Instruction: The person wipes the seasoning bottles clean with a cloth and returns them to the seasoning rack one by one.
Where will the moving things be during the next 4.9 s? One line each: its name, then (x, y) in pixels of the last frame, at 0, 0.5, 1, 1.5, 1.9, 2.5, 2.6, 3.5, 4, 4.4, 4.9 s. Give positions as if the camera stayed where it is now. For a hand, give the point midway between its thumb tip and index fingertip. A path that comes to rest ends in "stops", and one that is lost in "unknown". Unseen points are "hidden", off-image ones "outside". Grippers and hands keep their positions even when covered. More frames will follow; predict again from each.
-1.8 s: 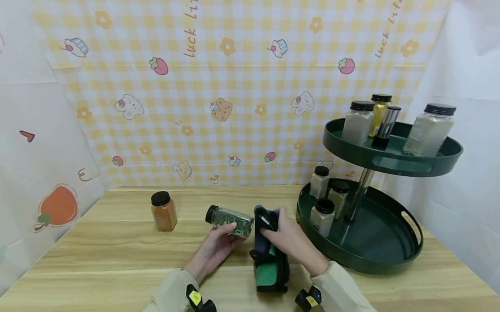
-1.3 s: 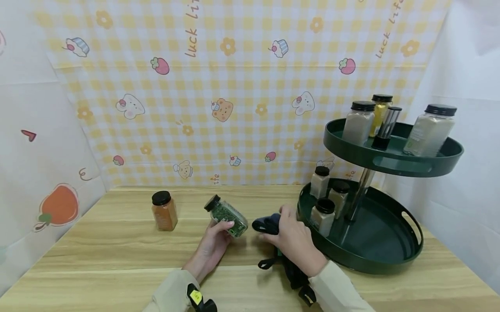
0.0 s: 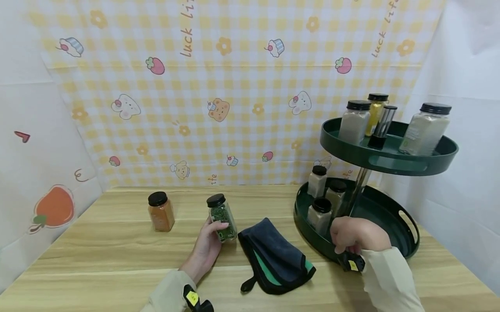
green herb jar with black lid: (222, 218) (222, 217) (225, 213) (294, 204) (316, 215) (326, 219) (327, 220) (334, 213) stops
dark gray and green cloth: (275, 256) (275, 256) (275, 256) (275, 256) (275, 256) (275, 256) (275, 256) (275, 256) (275, 256) (275, 256) (255, 246)
left hand: (221, 215) (221, 216) (228, 211) (296, 204) (319, 216) (320, 221) (320, 222) (325, 231) (317, 231) (257, 214) (176, 184)
right hand: (336, 252) (313, 237) (321, 242) (328, 246) (329, 247) (331, 249) (331, 249) (329, 247) (329, 248) (311, 242) (256, 258)

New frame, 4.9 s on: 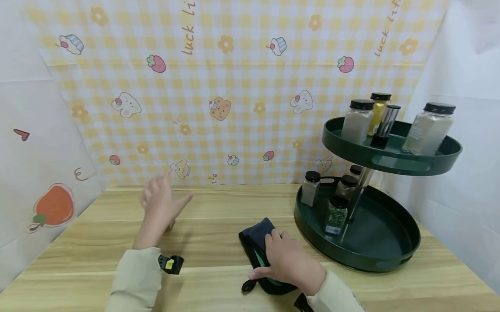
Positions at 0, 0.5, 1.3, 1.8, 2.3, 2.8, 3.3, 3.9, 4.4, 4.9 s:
dark gray and green cloth: (260, 246) (259, 246) (266, 244) (277, 220) (277, 229) (274, 224) (273, 234) (273, 232) (277, 227) (270, 233)
orange spice jar with black lid: (162, 211) (163, 210) (188, 207) (242, 227) (252, 238) (252, 236) (249, 240) (253, 241) (255, 241) (250, 240)
left hand: (177, 184) (160, 202) (192, 209) (247, 231) (262, 242) (256, 245) (257, 252) stops
right hand: (257, 258) (259, 263) (269, 243) (279, 218) (265, 221) (274, 221) (275, 229) (275, 226) (280, 223) (274, 227)

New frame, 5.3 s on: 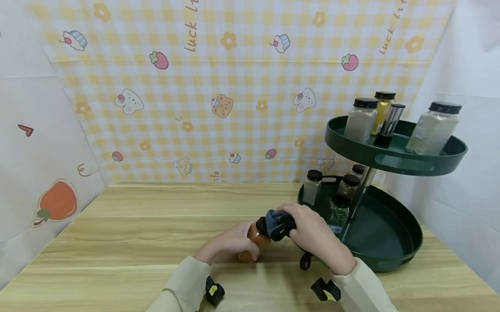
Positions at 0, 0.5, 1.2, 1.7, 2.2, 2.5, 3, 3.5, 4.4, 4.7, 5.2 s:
dark gray and green cloth: (279, 224) (270, 229) (277, 223) (268, 225) (275, 222) (267, 227) (275, 223) stops

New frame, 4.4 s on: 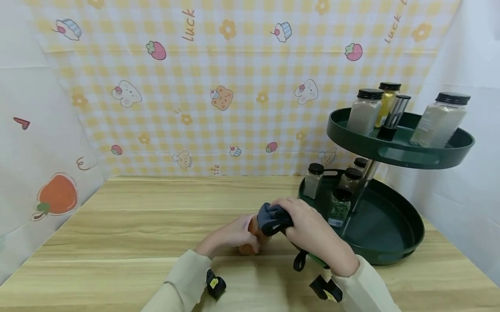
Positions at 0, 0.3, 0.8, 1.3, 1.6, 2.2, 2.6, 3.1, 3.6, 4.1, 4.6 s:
dark gray and green cloth: (273, 219) (277, 218) (273, 219) (269, 222) (272, 220) (282, 219) (283, 223) (270, 233) (269, 232) (265, 231) (276, 236)
left hand: (260, 242) (260, 242) (261, 242) (261, 241) (261, 242) (257, 231) (251, 224) (253, 232) stops
right hand: (278, 217) (281, 217) (279, 218) (274, 220) (275, 217) (282, 213) (280, 216) (263, 224) (269, 229) (263, 226) (273, 229)

